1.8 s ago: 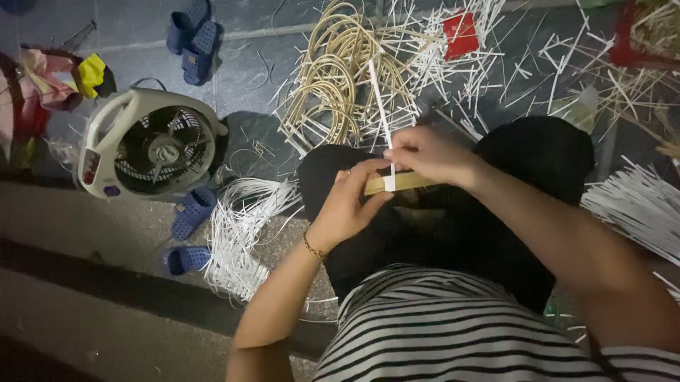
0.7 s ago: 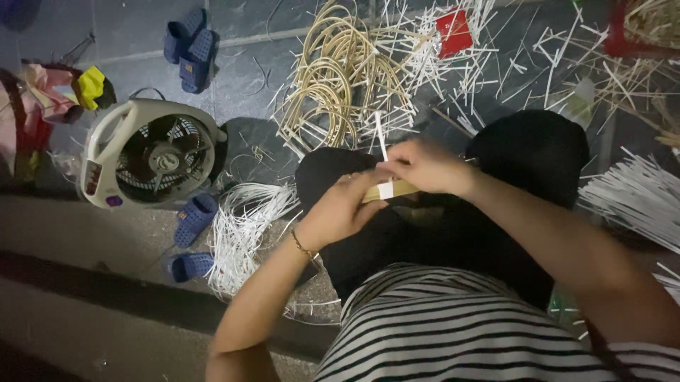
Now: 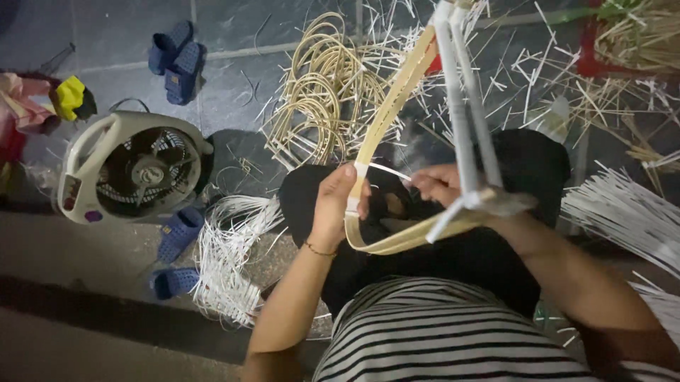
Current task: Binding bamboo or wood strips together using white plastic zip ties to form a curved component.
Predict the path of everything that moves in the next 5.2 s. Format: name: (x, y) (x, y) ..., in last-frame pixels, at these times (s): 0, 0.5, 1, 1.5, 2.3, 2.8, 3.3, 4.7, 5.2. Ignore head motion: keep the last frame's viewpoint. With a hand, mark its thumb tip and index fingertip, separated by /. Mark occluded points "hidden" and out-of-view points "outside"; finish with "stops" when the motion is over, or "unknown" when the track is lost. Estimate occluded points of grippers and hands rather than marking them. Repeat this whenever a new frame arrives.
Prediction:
U-shaped bamboo frame with white crossbars: (368, 154) (388, 160) (393, 162) (393, 163) (382, 174) (406, 175) (404, 175) (376, 161) (404, 166)
white plastic binding strip: (391, 172) (398, 162) (397, 166) (399, 170) (413, 165) hidden hidden (407, 171) (408, 159)
left hand: (350, 167)/(366, 174) (370, 178)/(387, 174) (375, 181)/(394, 183) (378, 178)/(396, 180) (379, 186)/(390, 186) (388, 175)/(399, 195) (383, 182)/(396, 185) (380, 170)/(393, 172) (396, 183)/(400, 173)
right hand: (418, 185)/(409, 185) (400, 173)/(397, 165) (395, 173)/(399, 167) (394, 182)/(394, 176) (416, 175)/(415, 172) (442, 188)/(416, 173) (407, 175)/(403, 171) (407, 189)/(417, 183) (403, 171)/(410, 157)

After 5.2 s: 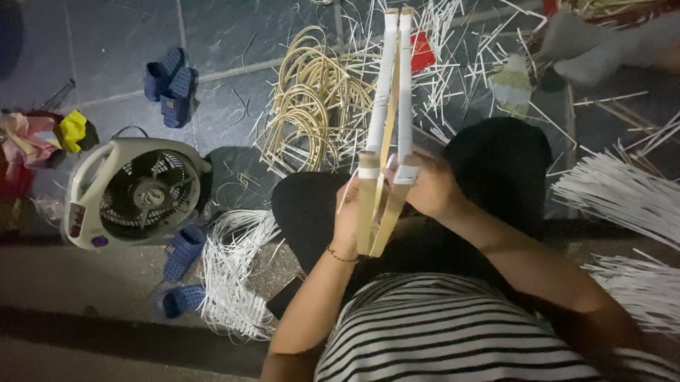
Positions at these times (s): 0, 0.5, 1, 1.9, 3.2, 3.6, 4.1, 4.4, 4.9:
U-shaped bamboo frame with white crossbars: (387, 170) (356, 170) (367, 170) (365, 154) (372, 159) (394, 165) (401, 143) (417, 155) (400, 155)
white plastic binding strip: (391, 162) (383, 170) (389, 166) (387, 193) (396, 193) (405, 186) (414, 177) (427, 188) (419, 183)
green-handled scissors: (541, 315) (541, 315) (541, 315) (541, 315) hidden hidden hidden (570, 253) (516, 283)
left hand: (380, 187)/(383, 176) (362, 180)/(378, 178) (371, 176)/(380, 177) (382, 174)/(388, 178) (394, 162)/(403, 168) (382, 138)/(410, 147) (405, 144)/(409, 144) (414, 140)/(415, 149) (401, 141)/(396, 159)
right hand: (386, 174)/(392, 160) (384, 177)/(383, 166) (388, 179)/(387, 169) (396, 219)/(396, 215) (404, 209)/(403, 208) (545, 266)/(552, 254) (551, 269)/(562, 254) (537, 240)/(555, 217) (483, 259)/(499, 212)

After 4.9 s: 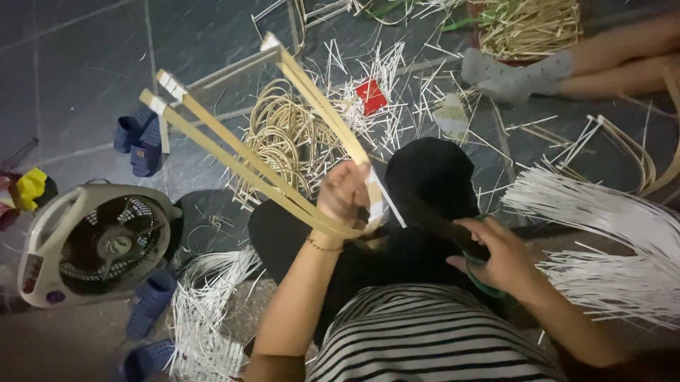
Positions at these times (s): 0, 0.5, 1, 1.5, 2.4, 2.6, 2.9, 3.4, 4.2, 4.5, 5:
U-shaped bamboo frame with white crossbars: (365, 175) (364, 191) (325, 197) (301, 167) (327, 171) (329, 177) (351, 193) (345, 220) (335, 222) (332, 220) (338, 231)
green-handled scissors: (470, 260) (497, 241) (509, 284) (526, 295) (526, 295) hidden hidden hidden hidden hidden hidden
white plastic binding strip: hidden hidden hidden hidden hidden (530, 258) (556, 215) (432, 166) (384, 290) (382, 294) (344, 190)
left hand: (365, 163)/(363, 179) (357, 181)/(359, 175) (299, 217)/(315, 212) (302, 217)/(295, 210) (319, 200)/(314, 189) (314, 193)/(311, 184) (319, 202)/(325, 194) (320, 223)/(325, 227) (335, 233)/(334, 220) (331, 229)/(328, 213) (337, 231)/(330, 219)
right hand: (449, 264)/(455, 220) (469, 243)/(485, 235) (509, 306)/(518, 298) (532, 256)/(530, 268) (496, 285)/(484, 282) (497, 268)/(494, 261) (489, 197)/(485, 192) (370, 184)/(361, 177) (349, 235)/(345, 232) (345, 233)/(340, 228) (321, 223)/(335, 217)

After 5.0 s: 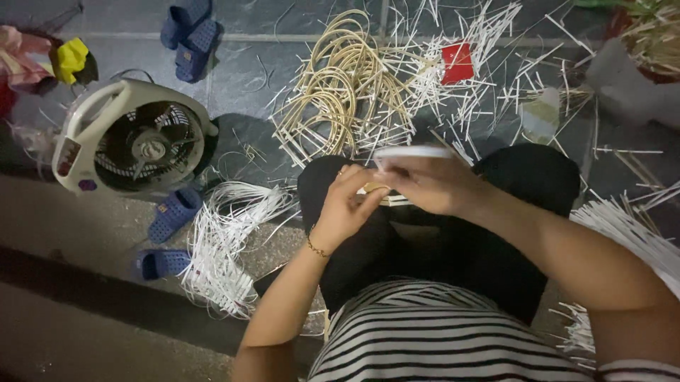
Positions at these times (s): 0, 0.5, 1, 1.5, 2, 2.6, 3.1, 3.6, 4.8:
U-shaped bamboo frame with white crossbars: (388, 194) (413, 190) (410, 188) (408, 191) (411, 191) (407, 191) (414, 189) (397, 187) (410, 197)
white plastic binding strip: (414, 153) (370, 114) (394, 119) (416, 94) (376, 133) (404, 94) (372, 103) (389, 201) (400, 117)
left hand: (386, 194)/(383, 179) (396, 203)/(393, 179) (389, 196)/(386, 171) (386, 185)/(388, 181) (391, 201)/(395, 180) (385, 189)/(387, 186) (396, 197)/(392, 176) (390, 197)/(390, 186) (393, 213)/(392, 192)
right hand: (378, 182)/(393, 179) (390, 171)/(401, 176) (393, 170)/(400, 175) (390, 150)/(402, 159) (397, 182)/(399, 189) (389, 144)/(399, 155) (385, 154)/(399, 161) (417, 195)/(416, 188) (391, 149)/(398, 162)

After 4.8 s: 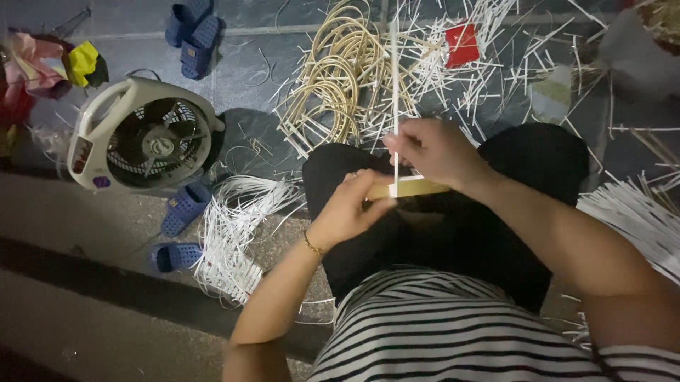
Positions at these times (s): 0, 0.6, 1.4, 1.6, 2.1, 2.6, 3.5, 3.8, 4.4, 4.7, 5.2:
U-shaped bamboo frame with white crossbars: (409, 188) (406, 186) (382, 191) (409, 188) (407, 184) (406, 179) (358, 139) (385, 152) (397, 155) stops
white plastic binding strip: (395, 106) (394, 145) (416, 152) (396, 135) (382, 132) (408, 224) (373, 146) (402, 170) (404, 158) (398, 166) (399, 172)
left hand: (392, 205)/(391, 183) (385, 199)/(386, 176) (391, 201)/(391, 185) (396, 208)/(393, 178) (392, 201)/(398, 178) (388, 191)/(391, 178) (348, 145)/(360, 155) (369, 163)/(383, 176) (380, 172)/(397, 178) stops
right hand: (387, 140)/(396, 152) (394, 152)/(410, 166) (398, 182)/(403, 183) (390, 154)/(407, 161) (383, 162)/(398, 169) (399, 224)/(394, 216) (480, 159)/(485, 126) (423, 186)/(414, 186) (402, 164)/(407, 159) (400, 168)/(407, 161) (404, 171)/(405, 162)

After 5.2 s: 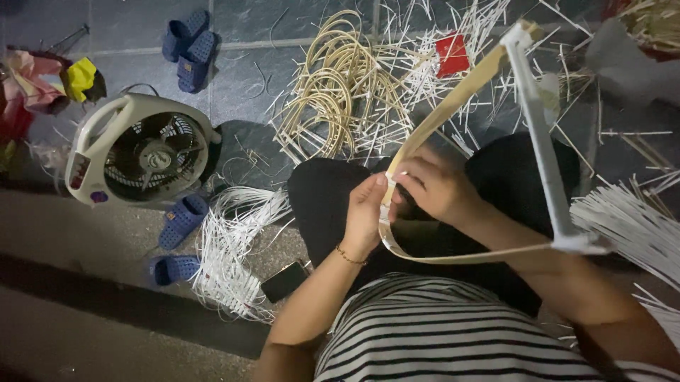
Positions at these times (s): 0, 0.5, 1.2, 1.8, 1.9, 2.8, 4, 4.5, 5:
U-shaped bamboo frame with white crossbars: (397, 161) (399, 160) (401, 154) (409, 156) (406, 154) (411, 209) hidden hidden hidden
left hand: (381, 178)/(397, 186) (383, 176)/(399, 187) (387, 167)/(402, 167) (396, 170)/(405, 164) (405, 175)/(408, 160) (372, 156)/(363, 144) (297, 136)/(298, 131) (308, 140)/(290, 121) (317, 154)/(319, 148)
right hand: (400, 178)/(402, 169) (406, 176)/(406, 165) (400, 192)/(404, 184) (409, 203)/(410, 196) (410, 209)/(405, 200) (461, 164)/(449, 148) (510, 126)/(514, 90) (538, 182)/(550, 168) (508, 163)/(517, 142)

